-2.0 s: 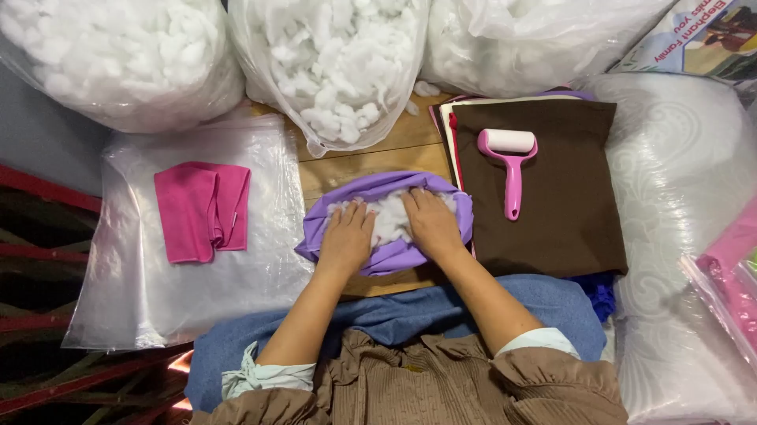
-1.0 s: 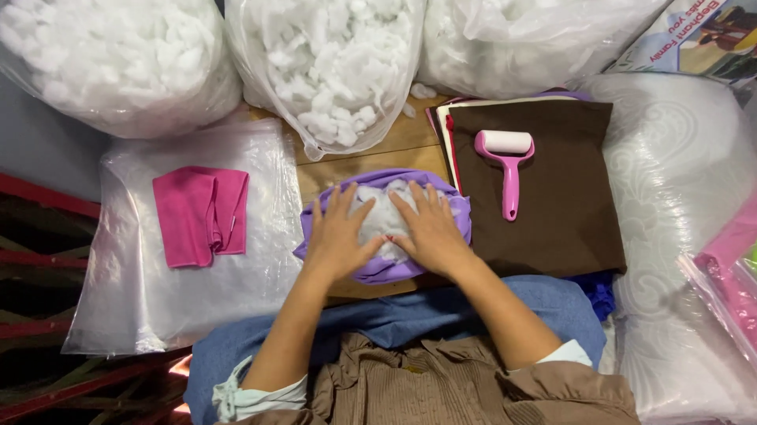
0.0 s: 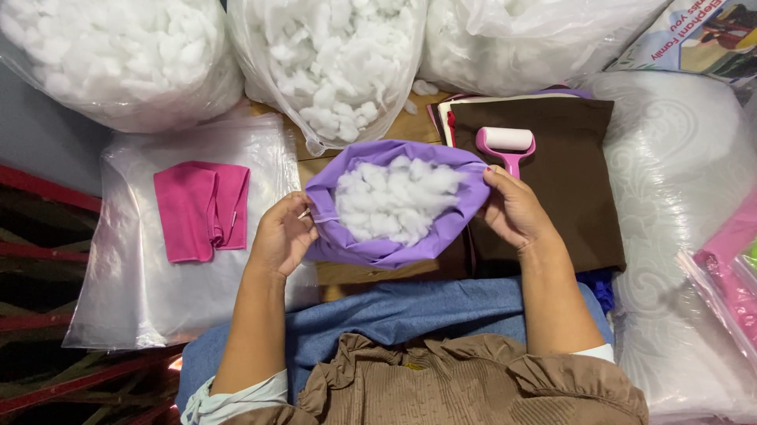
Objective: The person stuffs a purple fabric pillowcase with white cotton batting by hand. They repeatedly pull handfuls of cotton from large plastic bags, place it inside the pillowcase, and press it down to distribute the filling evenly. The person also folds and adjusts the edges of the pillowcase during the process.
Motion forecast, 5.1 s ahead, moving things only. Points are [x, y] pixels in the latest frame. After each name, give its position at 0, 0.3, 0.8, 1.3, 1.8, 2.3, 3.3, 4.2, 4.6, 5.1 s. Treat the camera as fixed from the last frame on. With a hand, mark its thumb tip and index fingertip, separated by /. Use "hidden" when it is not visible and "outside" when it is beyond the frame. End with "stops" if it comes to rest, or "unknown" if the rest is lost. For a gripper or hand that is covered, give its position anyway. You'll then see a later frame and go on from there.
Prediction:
purple fabric pillowcase: [395, 204] [400, 199] [389, 207] [383, 217] stops
left hand: [303, 199]/[311, 199] [319, 208]/[313, 196] [304, 227]/[313, 217] [379, 231]/[351, 189] [381, 213]/[362, 176] [362, 220]/[361, 196] [396, 214]/[394, 187] [368, 221]/[363, 195] [370, 182]/[362, 162] [437, 160]/[426, 126]
right hand: [482, 171]/[485, 178] [494, 178]/[507, 167] [482, 203]/[474, 184] [383, 229]/[399, 176] [405, 219]/[400, 178] [404, 212]/[403, 183] [460, 192]/[456, 173] [386, 216]/[387, 192] [405, 172]/[402, 143] [433, 109]/[435, 104]

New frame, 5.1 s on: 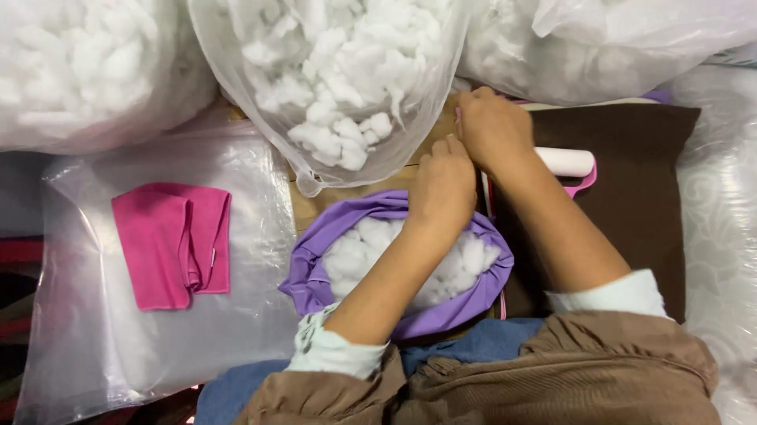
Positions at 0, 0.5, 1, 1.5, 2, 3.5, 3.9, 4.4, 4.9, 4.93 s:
handful of white cotton: [341, 136] [337, 131] [385, 216] [386, 253] [403, 267] [410, 271] [395, 281] [395, 261] [405, 269] [405, 270]
left hand: [464, 186]/[453, 142] [324, 149]/[329, 144] [364, 244]/[367, 219] [390, 295]/[384, 236] [352, 258]/[352, 247] [357, 268]/[361, 254] [395, 284]/[389, 242] [375, 261]/[384, 248] [371, 265]/[373, 247] [377, 269]/[377, 249]
right hand: [464, 121]/[467, 112] [355, 158]/[343, 146] [417, 234]/[408, 218] [400, 283]/[384, 236] [447, 268]/[439, 228] [430, 289]/[427, 257] [402, 299]/[387, 255] [428, 272]/[392, 228] [442, 262]/[436, 253] [441, 262]/[435, 251]

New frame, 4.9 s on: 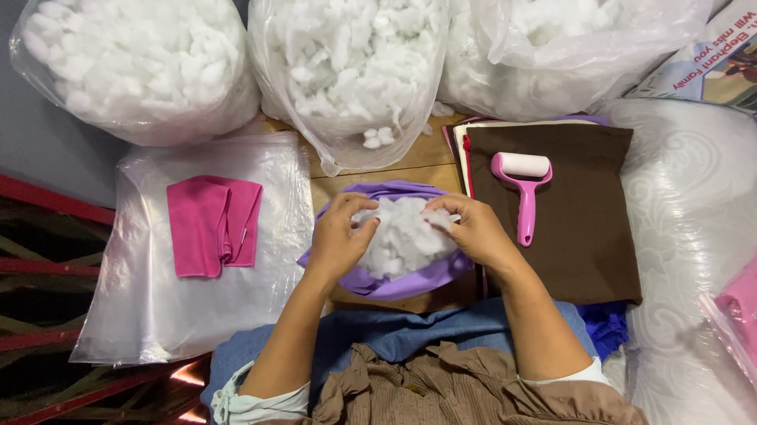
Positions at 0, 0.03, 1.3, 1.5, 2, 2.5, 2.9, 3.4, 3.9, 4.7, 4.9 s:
handful of white cotton: [402, 227] [402, 226] [391, 230] [392, 230] [395, 228] [382, 238] [400, 232] [400, 232] hidden hidden hidden
left hand: [376, 222]/[377, 208] [380, 224]/[381, 208] [349, 225]/[361, 210] [351, 228]/[353, 199] [339, 217]/[343, 200] [365, 258]/[360, 238] [408, 263]/[397, 207] [378, 237]/[364, 246] [386, 259]/[378, 225] [401, 279]/[398, 234] [405, 268]/[400, 236]
right hand: [430, 220]/[425, 214] [429, 219]/[424, 211] [415, 218]/[412, 210] [409, 218]/[409, 194] [421, 200]/[422, 192] [389, 247]/[375, 222] [416, 263]/[409, 247] [433, 243]/[427, 213] [391, 251]/[393, 215] [411, 231]/[416, 201] [413, 226]/[418, 195]

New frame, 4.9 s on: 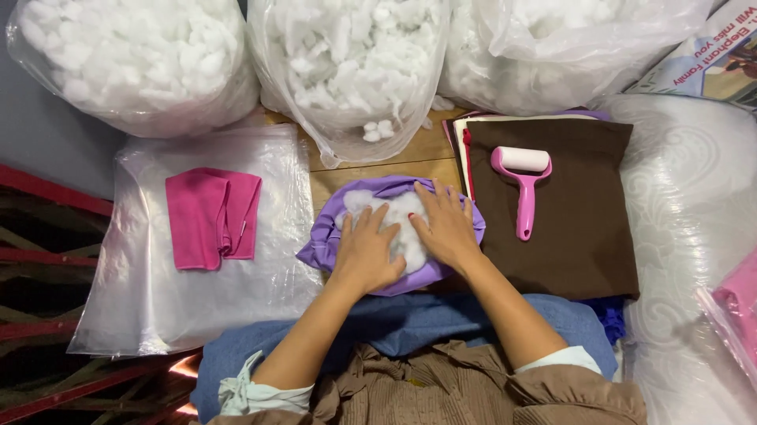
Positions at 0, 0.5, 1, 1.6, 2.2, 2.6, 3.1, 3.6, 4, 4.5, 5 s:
small tuft of white cotton: hidden hidden hidden [392, 107] [373, 103] [386, 221] hidden hidden hidden hidden hidden
small tuft of white cotton: hidden hidden hidden hidden hidden hidden hidden [388, 144] [398, 221] [395, 214] hidden
left hand: [403, 260]/[398, 228] [389, 233]/[380, 201] [363, 146]/[364, 137] [353, 106]/[345, 105] [354, 101]/[358, 90] [371, 235]/[377, 214] [363, 161]/[360, 145] [369, 148]/[372, 128] [403, 256]/[387, 198] [356, 222]/[363, 204] [386, 267]/[379, 236]
right hand: [411, 218]/[416, 187] [396, 226]/[393, 205] [381, 136]/[379, 135] [397, 102]/[392, 87] [406, 104]/[403, 95] [405, 219]/[395, 211] [380, 142]/[373, 134] [392, 145]/[385, 132] [403, 223]/[397, 206] [421, 215]/[422, 206] [391, 254]/[394, 222]

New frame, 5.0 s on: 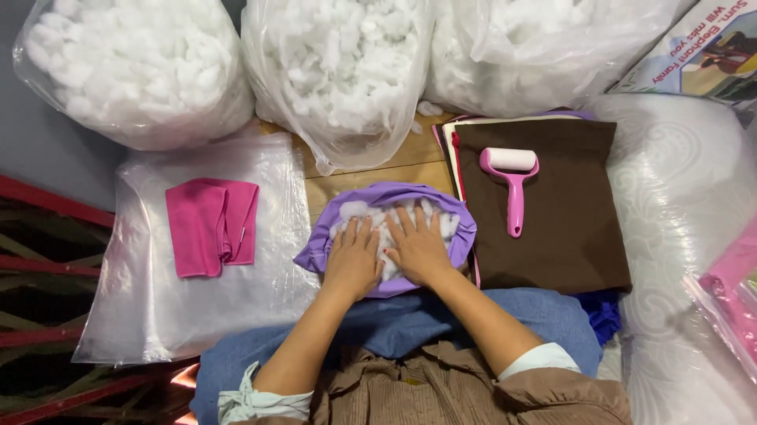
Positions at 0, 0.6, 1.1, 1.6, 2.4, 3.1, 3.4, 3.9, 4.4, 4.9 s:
purple fabric pillowcase: [387, 238] [393, 234] [393, 207] [400, 221] [387, 221] [384, 227] [380, 222] [381, 223] [383, 224] [381, 229]
left hand: [382, 262]/[375, 233] [333, 233]/[329, 229] [305, 209]/[290, 206] [311, 248]/[314, 175] [299, 199]/[293, 190] [380, 214]/[380, 188] [336, 222]/[348, 197] [369, 248]/[359, 211] [376, 211]/[376, 185] [364, 221]/[362, 197]
right hand: [387, 250]/[389, 219] [452, 217]/[461, 218] [481, 189]/[494, 166] [492, 165]/[487, 171] [459, 165]/[456, 171] [390, 218]/[385, 196] [416, 209]/[410, 184] [397, 238]/[391, 206] [384, 216]/[381, 187] [393, 218]/[396, 188]

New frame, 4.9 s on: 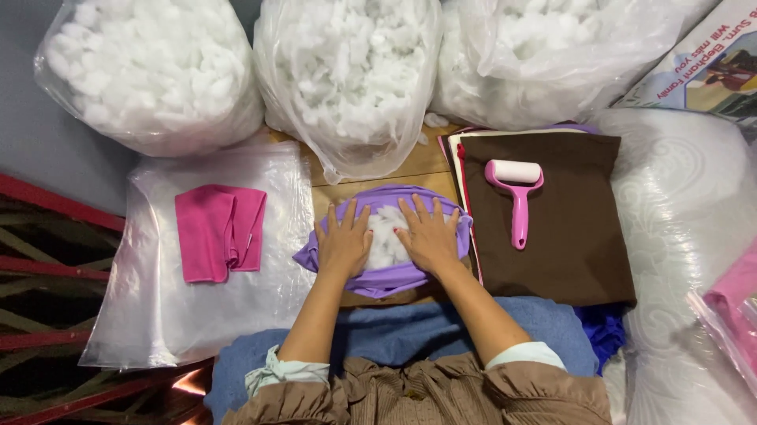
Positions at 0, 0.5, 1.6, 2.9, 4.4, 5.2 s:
clump of white cotton: hidden hidden [372, 125] [369, 99] [387, 197] [394, 207]
left hand: [370, 232]/[367, 209] [390, 227]/[383, 196] [365, 131]/[356, 123] [357, 130]/[366, 100] [378, 200]/[379, 186] [385, 214]/[387, 196]
right hand: [398, 230]/[401, 201] [396, 237]/[391, 205] [383, 131]/[378, 124] [386, 112]/[378, 91] [398, 174]/[388, 159] [405, 213]/[400, 201]

